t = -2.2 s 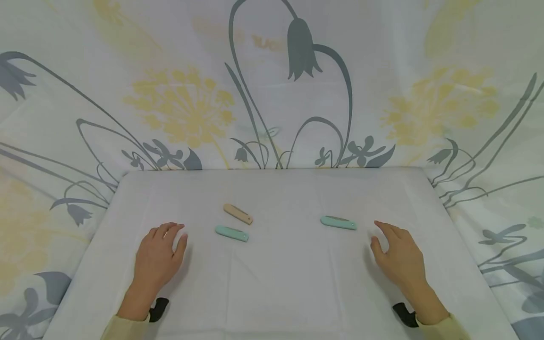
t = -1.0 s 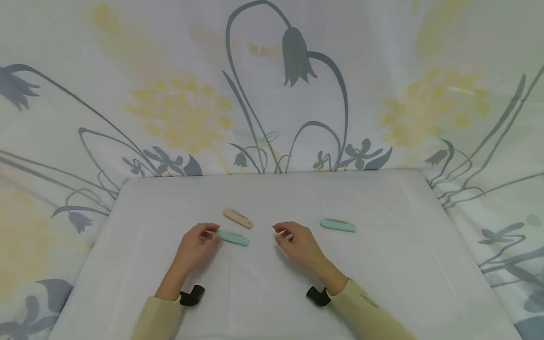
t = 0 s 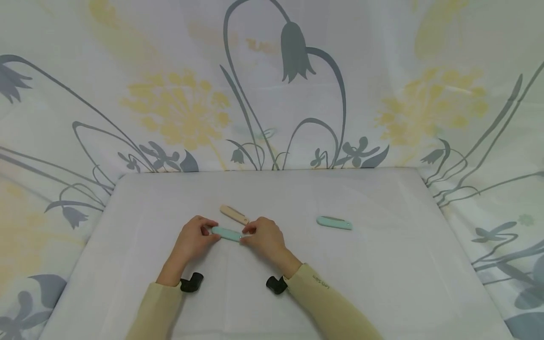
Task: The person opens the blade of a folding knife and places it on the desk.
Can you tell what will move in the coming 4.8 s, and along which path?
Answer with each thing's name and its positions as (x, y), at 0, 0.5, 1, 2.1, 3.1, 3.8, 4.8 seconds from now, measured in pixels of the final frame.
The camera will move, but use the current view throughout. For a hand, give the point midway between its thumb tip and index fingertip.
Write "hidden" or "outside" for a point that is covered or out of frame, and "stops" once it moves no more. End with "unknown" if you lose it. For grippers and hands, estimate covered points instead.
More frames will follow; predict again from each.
mint green folding knife: (228, 234) (227, 235) (228, 235) (257, 235) (273, 250) (273, 247) (269, 245)
left hand: (221, 229) (220, 231) (221, 232) (251, 235) (271, 250) stops
right hand: (245, 236) (244, 239) (246, 238) (275, 234) (275, 249) (278, 245) (265, 244)

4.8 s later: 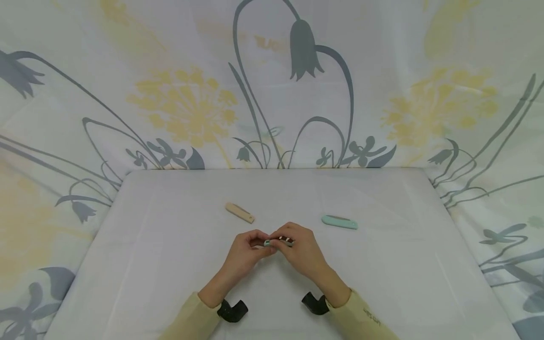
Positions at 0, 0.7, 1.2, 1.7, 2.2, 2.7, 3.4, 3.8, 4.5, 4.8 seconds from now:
left hand: (277, 244) (276, 242) (270, 240) (266, 238) (261, 235) (259, 234) (259, 233) (259, 235) (259, 239) (260, 241)
right hand: (271, 242) (279, 235) (292, 228) (305, 228) (309, 230) (309, 234) (313, 234) (313, 236) (316, 240) (315, 241)

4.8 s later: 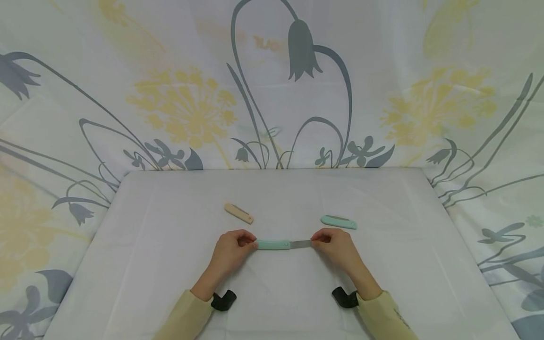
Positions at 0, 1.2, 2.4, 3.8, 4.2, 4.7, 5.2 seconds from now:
mint green folding knife: (339, 222) (339, 222) (339, 222) (337, 223) (331, 222) (322, 225) (305, 231)
left hand: (259, 242) (265, 230) (315, 215) (325, 216) (321, 215) (314, 221) (297, 232)
right hand: (314, 241) (335, 229) (358, 225) (354, 225) (348, 224) (340, 226) (324, 232)

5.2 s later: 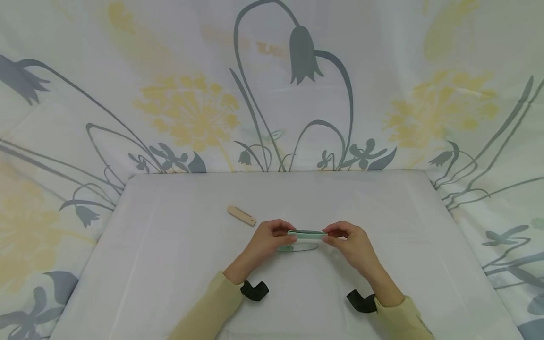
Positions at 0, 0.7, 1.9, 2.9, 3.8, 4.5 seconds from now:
mint green folding knife: (307, 233) (286, 243) (281, 246) (282, 246) (283, 242) (286, 244)
left hand: (299, 234) (278, 245) (279, 249) (281, 249) (284, 243) (277, 240)
right hand: (326, 234) (305, 246) (278, 246) (285, 240) (285, 235) (296, 228)

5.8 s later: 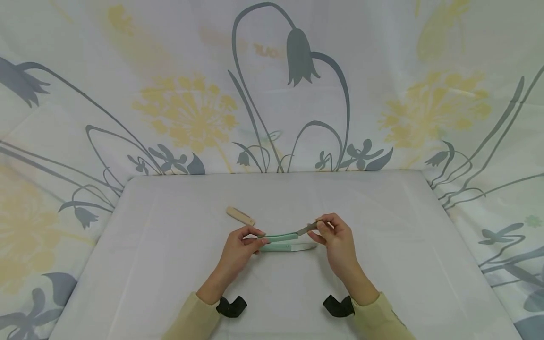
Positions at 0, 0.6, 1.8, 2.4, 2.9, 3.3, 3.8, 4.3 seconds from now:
left hand: (268, 238) (271, 241) (261, 231) (262, 234) (260, 232) (247, 221) (230, 210) (231, 209)
right hand: (318, 221) (323, 218) (314, 232) (315, 236) (316, 233) (311, 226) (282, 221) (260, 220)

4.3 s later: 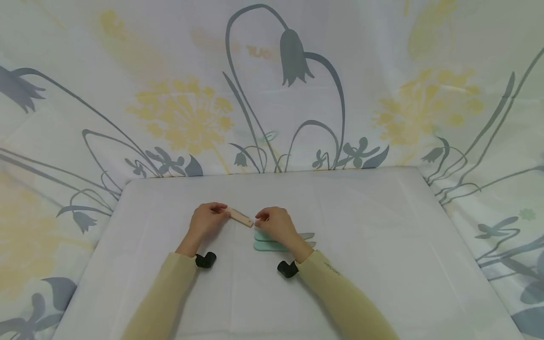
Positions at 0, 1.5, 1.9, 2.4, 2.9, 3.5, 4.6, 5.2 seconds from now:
beige folding knife: (241, 217) (241, 216) (251, 219) (266, 224) (281, 237) (281, 241) stops
left hand: (230, 210) (232, 210) (242, 217) (256, 224) (271, 237) (276, 242) stops
right hand: (258, 220) (256, 216) (266, 218) (283, 223) (299, 235) (285, 238) (289, 231) (283, 229)

